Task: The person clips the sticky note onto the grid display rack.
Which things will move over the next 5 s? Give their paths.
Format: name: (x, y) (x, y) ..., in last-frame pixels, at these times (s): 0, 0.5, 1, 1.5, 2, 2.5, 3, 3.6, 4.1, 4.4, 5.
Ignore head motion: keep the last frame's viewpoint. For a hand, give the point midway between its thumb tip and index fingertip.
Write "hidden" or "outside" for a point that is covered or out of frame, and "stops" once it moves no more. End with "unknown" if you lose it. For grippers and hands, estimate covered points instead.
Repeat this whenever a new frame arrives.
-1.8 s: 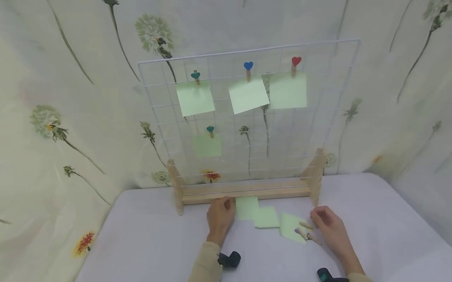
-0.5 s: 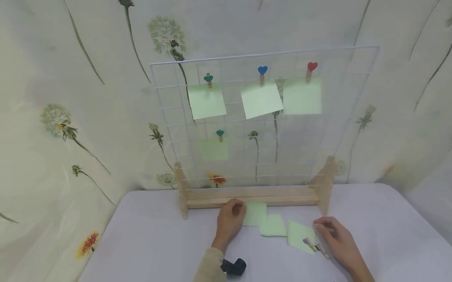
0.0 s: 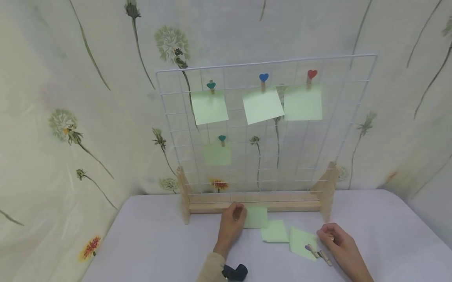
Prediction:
light green sticky note: (256, 218) (255, 220) (255, 215) (256, 211) (256, 210) (258, 207) (260, 204) (258, 190) (258, 182) (257, 177) (259, 166)
yellow heart clothespin: (324, 232) (322, 229) (323, 229) (319, 229) (318, 226) (315, 219) (311, 204) (301, 195) (296, 186) (295, 178) (291, 165)
left hand: (254, 206) (253, 204) (253, 205) (255, 204) (256, 204) (257, 201) (259, 197) (257, 184) (256, 177) (255, 173) (256, 161)
right hand: (324, 226) (323, 224) (324, 222) (323, 224) (325, 222) (322, 214) (316, 201) (307, 189) (302, 184) (301, 176) (301, 166)

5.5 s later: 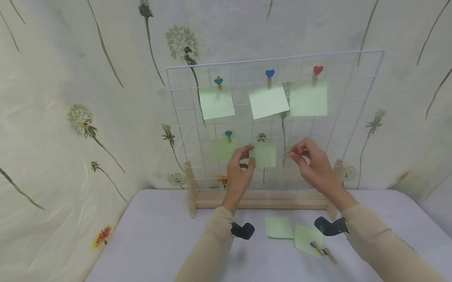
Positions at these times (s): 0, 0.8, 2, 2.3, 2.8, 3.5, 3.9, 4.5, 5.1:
yellow heart clothespin: (290, 154) (281, 144) (272, 134) (270, 134) stops
right hand: (300, 155) (293, 146) (282, 138) (278, 137) (275, 136) (275, 136) (274, 136) (274, 136) (278, 141)

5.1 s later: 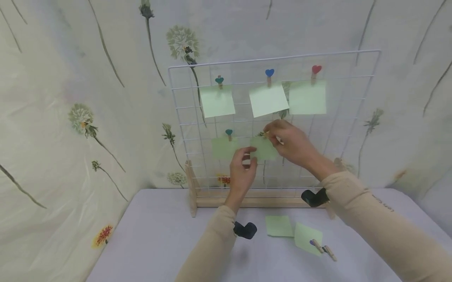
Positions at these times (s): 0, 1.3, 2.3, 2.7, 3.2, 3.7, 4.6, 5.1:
light green sticky note: (280, 226) (280, 226) (280, 226) (280, 226) (280, 226) (280, 226) (278, 217) (278, 218)
left hand: (263, 153) (267, 166) (269, 204) (267, 207) (273, 211) (279, 217) (278, 222) (277, 223)
right hand: (278, 140) (295, 160) (319, 200) (333, 215) (340, 219) (336, 219) (330, 219) (329, 220)

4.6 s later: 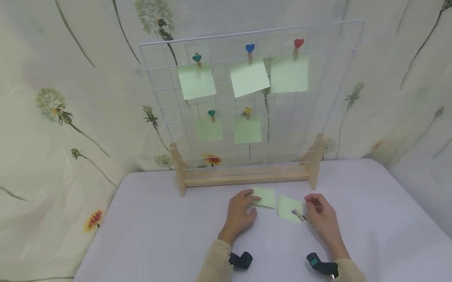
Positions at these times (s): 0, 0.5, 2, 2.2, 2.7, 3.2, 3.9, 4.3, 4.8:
light green sticky note: (263, 197) (263, 198) (252, 203) (253, 203) (253, 207) (257, 205) (263, 191) (268, 184) (273, 176)
purple heart clothespin: (297, 215) (297, 215) (297, 215) (297, 215) (297, 217) (297, 216) (305, 207) (310, 203) (310, 204)
left hand: (264, 201) (263, 202) (255, 191) (253, 192) (258, 195) (261, 192) (268, 176) (269, 173) (277, 165)
right hand: (313, 197) (312, 198) (310, 204) (310, 206) (303, 211) (302, 213) (311, 204) (315, 201) (317, 201)

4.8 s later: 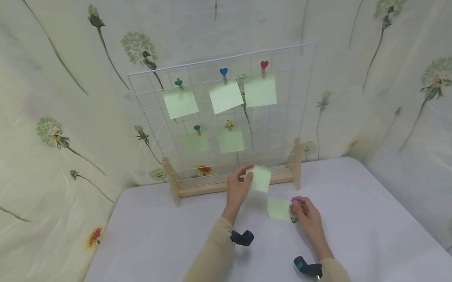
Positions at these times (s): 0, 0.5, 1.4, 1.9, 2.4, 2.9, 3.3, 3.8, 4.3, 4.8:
light green sticky note: (258, 179) (260, 169) (261, 153) (263, 146) (261, 141) stops
purple heart clothespin: (295, 201) (295, 195) (290, 169) (287, 158) (285, 148) (283, 142) (280, 138) (276, 133) (273, 130) (270, 128)
left hand: (260, 168) (259, 162) (261, 149) (262, 147) (264, 144) (264, 141) (262, 141) stops
right hand: (300, 198) (301, 190) (296, 167) (293, 157) (293, 146) (291, 140) (289, 135) (282, 130) (283, 127) (279, 125)

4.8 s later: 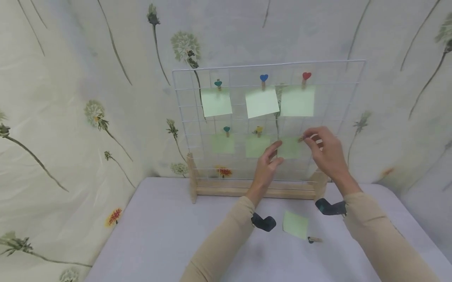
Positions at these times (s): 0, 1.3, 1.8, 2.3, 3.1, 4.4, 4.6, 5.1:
purple heart clothespin: (302, 139) (296, 133) stops
left hand: (289, 149) (289, 147) (288, 147) (288, 147) (289, 148) (289, 158) (290, 165) (290, 179)
right hand: (311, 137) (305, 131) (304, 130) (304, 130) (303, 131) (301, 132) (303, 133) (304, 135)

